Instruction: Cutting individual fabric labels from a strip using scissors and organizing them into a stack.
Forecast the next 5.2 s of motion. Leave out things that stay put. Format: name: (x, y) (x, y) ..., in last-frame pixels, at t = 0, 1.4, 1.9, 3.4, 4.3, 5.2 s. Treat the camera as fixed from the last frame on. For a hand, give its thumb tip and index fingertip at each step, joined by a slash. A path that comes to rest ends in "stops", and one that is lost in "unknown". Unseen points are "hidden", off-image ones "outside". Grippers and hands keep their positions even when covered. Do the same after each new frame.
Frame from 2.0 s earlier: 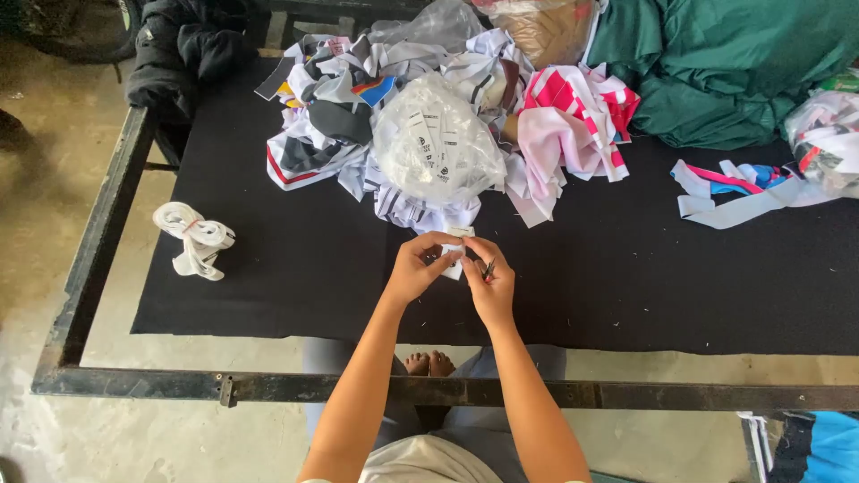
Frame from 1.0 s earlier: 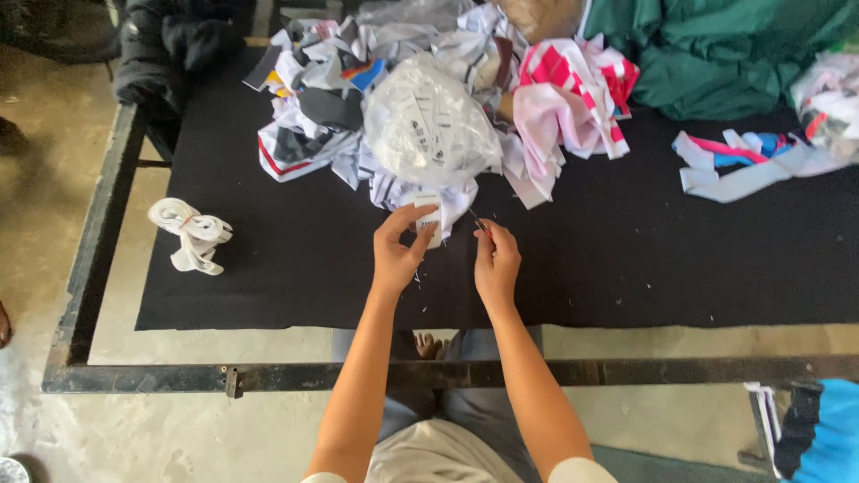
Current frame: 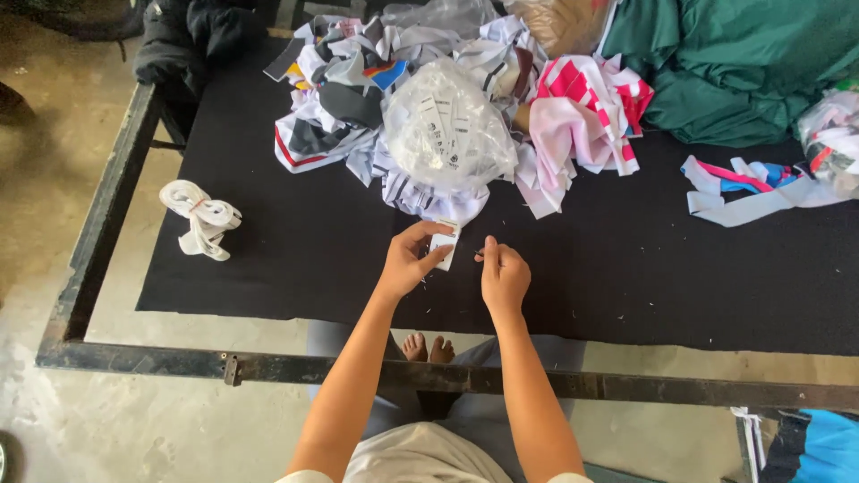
small stack of white printed labels: (443, 247) (454, 255) (454, 257) (458, 258) (458, 260) (449, 247)
left hand: (451, 250)/(451, 231) (459, 261)/(465, 238) (460, 260)/(467, 237) (464, 263)/(470, 240) (464, 265)/(471, 241) (461, 254)/(450, 226)
right hand: (490, 238)/(479, 260) (485, 241)/(477, 266) (486, 242)/(477, 265) (484, 243)/(478, 271) (483, 242)/(480, 271) (462, 253)/(462, 250)

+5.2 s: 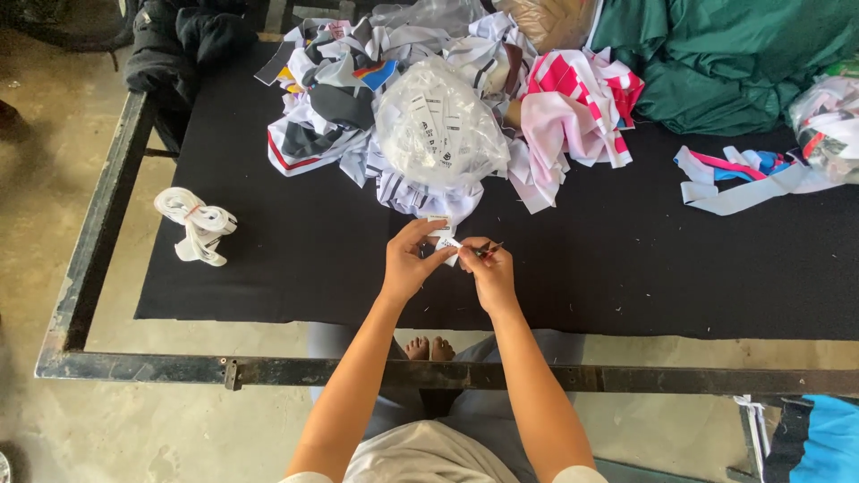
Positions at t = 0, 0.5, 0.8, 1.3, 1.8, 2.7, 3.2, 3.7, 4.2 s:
small stack of white printed labels: (446, 244) (445, 257) (443, 256) (447, 259) stops
red and green thread snips: (489, 250) (467, 241) (472, 236) (467, 241) stops
left hand: (457, 251)/(446, 223) (459, 243)/(458, 237) (452, 241)/(455, 237) (453, 246)/(457, 241) (454, 246)/(458, 242) (453, 249)/(456, 245) stops
right hand: (459, 250)/(459, 247) (480, 238)/(461, 244) (484, 233)/(475, 239) (473, 239)/(477, 246) stops

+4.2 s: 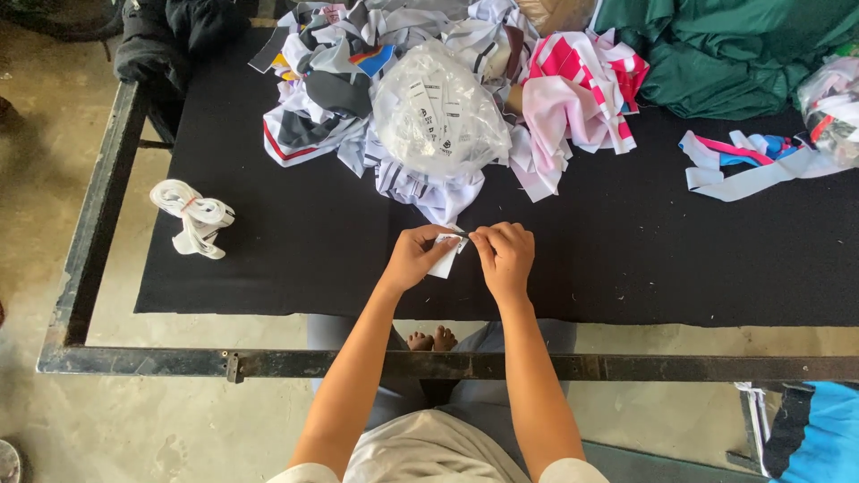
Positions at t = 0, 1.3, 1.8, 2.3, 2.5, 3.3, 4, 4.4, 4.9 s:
small stack of white printed labels: (446, 255) (445, 254) (447, 253) (444, 248) (441, 246) (440, 249) (465, 221) (433, 102) (437, 112)
red and green thread snips: (463, 233) (463, 233) (474, 228) (476, 229) (490, 230) (470, 242) (499, 217) (451, 100) (445, 84)
left hand: (455, 242)/(459, 239) (455, 238)/(458, 237) (458, 238)/(463, 237) (450, 234)/(455, 241) (443, 225)/(453, 240) (447, 229)/(436, 205) (457, 234)/(457, 237) (455, 224)/(455, 219) (457, 225)/(458, 221)
right hand: (470, 232)/(476, 235) (468, 232)/(474, 236) (486, 227)/(478, 235) (486, 223)/(478, 234) (467, 234)/(475, 227) (445, 246)/(454, 226) (473, 215)/(483, 201) (443, 110)/(449, 98) (456, 93)/(461, 73)

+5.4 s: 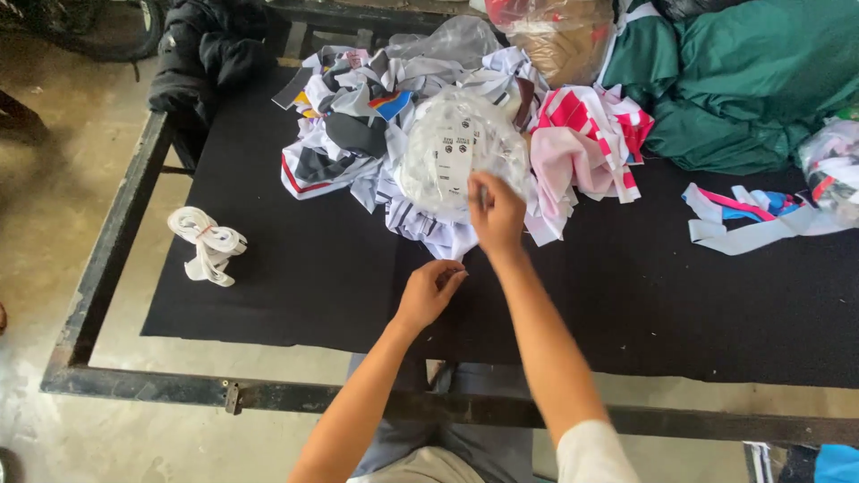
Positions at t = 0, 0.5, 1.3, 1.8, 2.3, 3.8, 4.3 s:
red and green thread snips: (483, 197) (514, 294) (504, 286) (506, 281) (510, 276) (526, 303) (526, 303)
rolled bundle of white label strip: (207, 241) (207, 241) (207, 241) (207, 241) (214, 241) (463, 252) (458, 255)
left hand: (462, 274)/(462, 269) (449, 279)/(449, 276) (452, 287)/(453, 283) (373, 239)/(363, 232) (252, 249)/(253, 237) (442, 256)/(435, 229) (448, 263)/(436, 238)
right hand: (470, 184)/(470, 178) (499, 262)/(515, 253) (499, 271)/(510, 259) (496, 271)/(509, 259) (496, 269)/(509, 259) (458, 276)/(479, 264) (454, 281)/(477, 269)

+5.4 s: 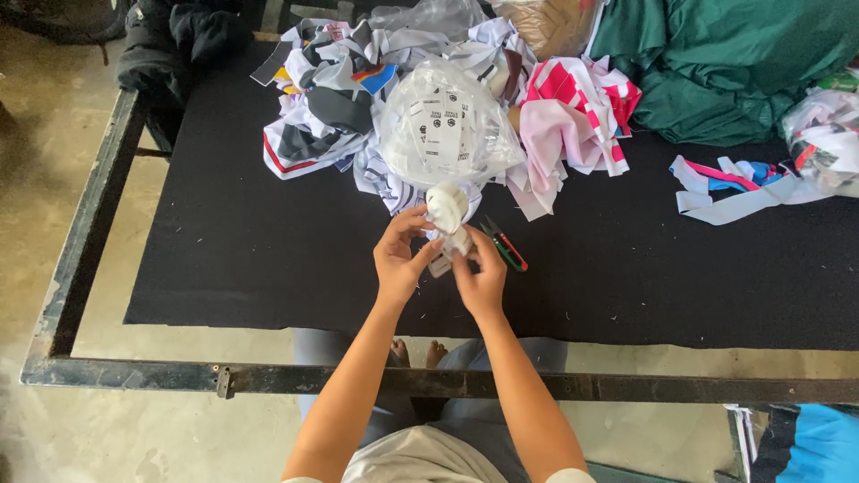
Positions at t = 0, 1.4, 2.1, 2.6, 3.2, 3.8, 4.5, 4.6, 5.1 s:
rolled bundle of white label strip: (448, 224) (496, 224) (488, 225) (485, 223) (485, 224) (468, 224) (461, 225) (477, 225) (470, 241)
left hand: (444, 240)/(426, 218) (487, 279)/(467, 232) (462, 248)/(436, 214) (455, 241)/(434, 212) (436, 231)/(425, 213) (431, 230)/(417, 218) (426, 228)/(419, 219) (429, 227)/(431, 218) (440, 235)/(452, 223)
right hand: (454, 246)/(462, 228) (504, 232)/(497, 210) (469, 240)/(497, 232) (467, 240)/(494, 235) (467, 243)/(494, 236) (453, 251)/(481, 244) (448, 252)/(477, 244) (459, 246)/(486, 240) (478, 263)/(483, 239)

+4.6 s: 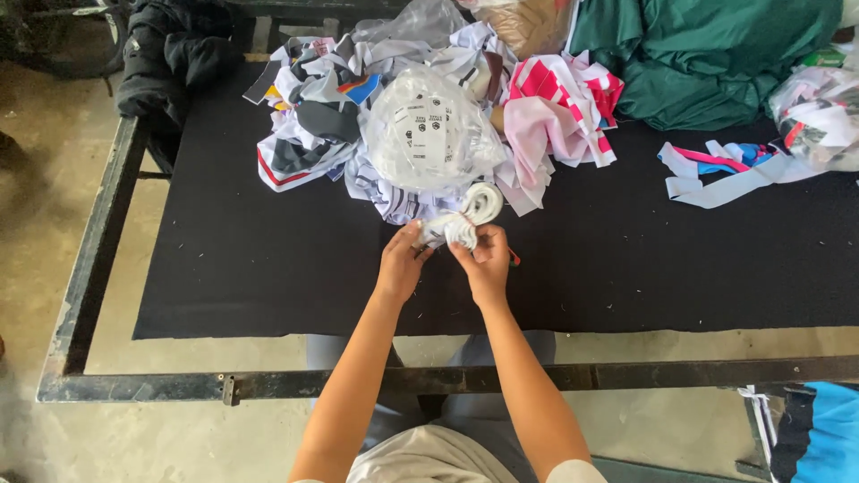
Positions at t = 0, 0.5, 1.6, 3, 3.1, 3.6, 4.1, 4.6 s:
red and green thread snips: (514, 256) (514, 256) (486, 236) (444, 244) (449, 247) (455, 245) (489, 228) (505, 239)
rolled bundle of white label strip: (462, 220) (455, 235) (398, 229) (420, 231) (426, 233) (433, 236) (416, 234) (435, 231)
left hand: (418, 225)/(421, 217) (428, 232)/(440, 221) (381, 218)/(401, 204) (415, 226)/(416, 207) (421, 229)/(422, 210) (429, 232)/(432, 215) (397, 219)/(436, 216) (442, 234)/(431, 209)
right hand: (448, 242)/(474, 234) (468, 257)/(471, 233) (490, 250)/(494, 232) (459, 240)/(446, 261) (461, 237)/(446, 257) (467, 236)/(454, 266) (497, 232)/(501, 236) (448, 241)/(447, 235)

